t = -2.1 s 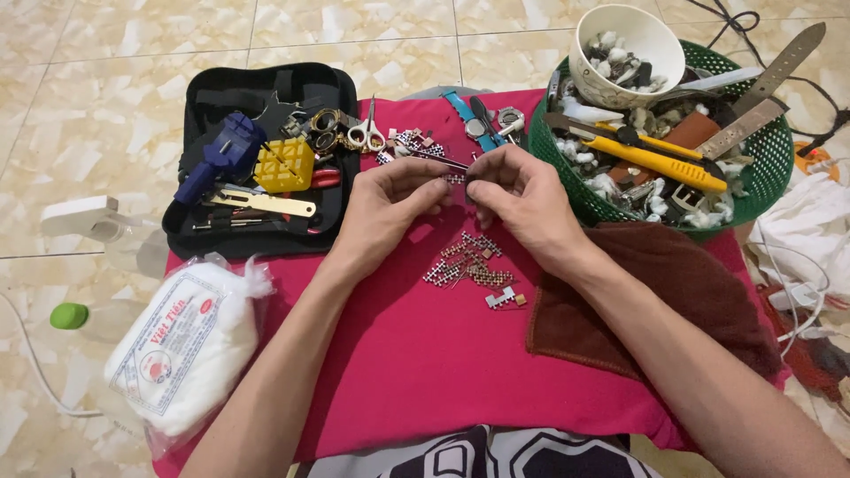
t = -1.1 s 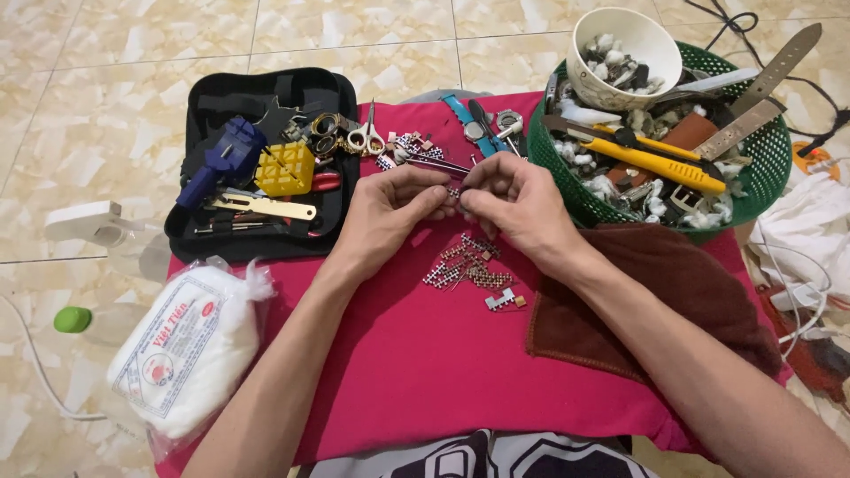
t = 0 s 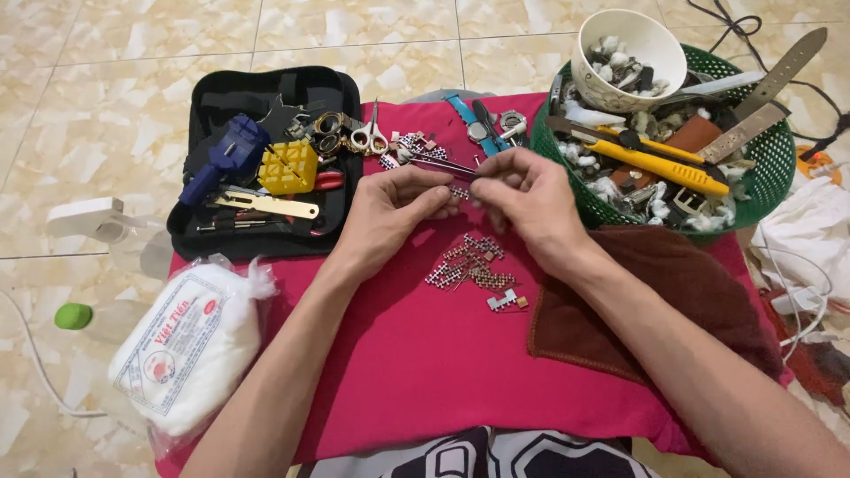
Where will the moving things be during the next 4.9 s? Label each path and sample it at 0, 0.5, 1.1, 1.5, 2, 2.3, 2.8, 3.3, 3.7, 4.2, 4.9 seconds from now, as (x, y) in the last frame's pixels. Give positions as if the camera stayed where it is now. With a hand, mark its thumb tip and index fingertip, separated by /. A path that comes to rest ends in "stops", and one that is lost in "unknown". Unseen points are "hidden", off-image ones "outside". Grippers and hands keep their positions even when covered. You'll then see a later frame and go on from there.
right hand: (477, 185)/(478, 176) (471, 195)/(471, 187) (475, 191)/(475, 184) (474, 189)/(473, 180) (467, 196)/(465, 186) (472, 187)/(471, 179) (472, 187)/(472, 178) (469, 193)/(466, 184) (472, 186)/(470, 178) (473, 186)/(470, 178) (466, 193)/(464, 184)

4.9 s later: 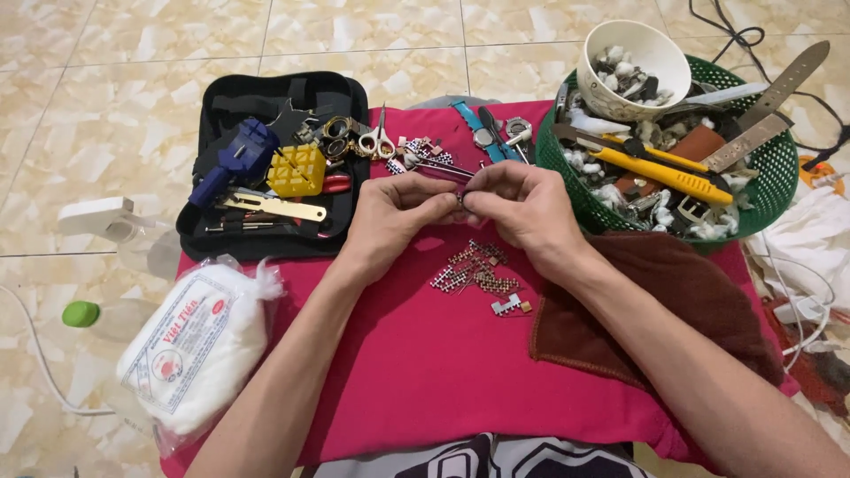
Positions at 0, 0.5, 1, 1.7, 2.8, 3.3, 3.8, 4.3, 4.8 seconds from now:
right hand: (472, 199)/(470, 190) (474, 195)/(471, 187) (478, 189)/(477, 179) (477, 197)/(475, 188) (484, 185)/(484, 178) (474, 200)/(469, 195) stops

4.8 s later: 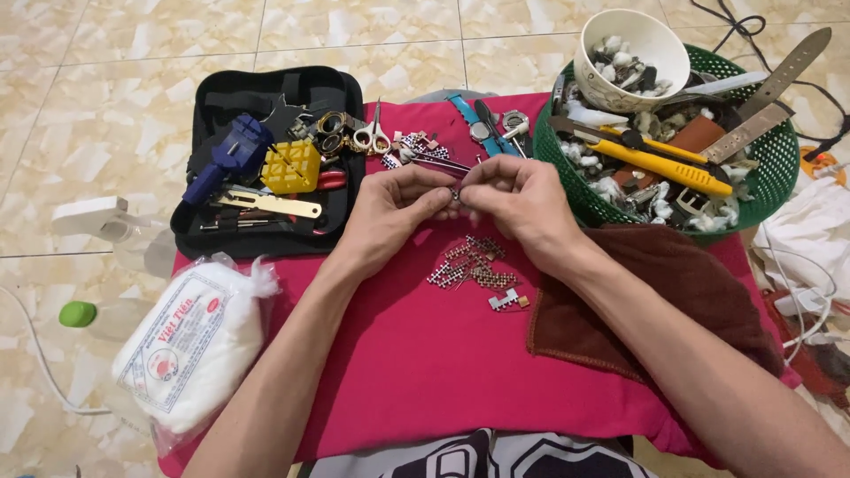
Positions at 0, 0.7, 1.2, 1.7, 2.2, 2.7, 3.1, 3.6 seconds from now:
left hand: (444, 192)/(453, 183) (444, 192)/(451, 183) (440, 192)/(451, 177) (441, 192)/(440, 185) (452, 214)/(460, 184) stops
right hand: (468, 192)/(464, 189) (470, 189)/(467, 186) (465, 195)/(461, 189) (476, 181)/(476, 178) (467, 187)/(461, 180) (467, 193)/(467, 180) (470, 194)/(481, 181) (472, 198)/(481, 187)

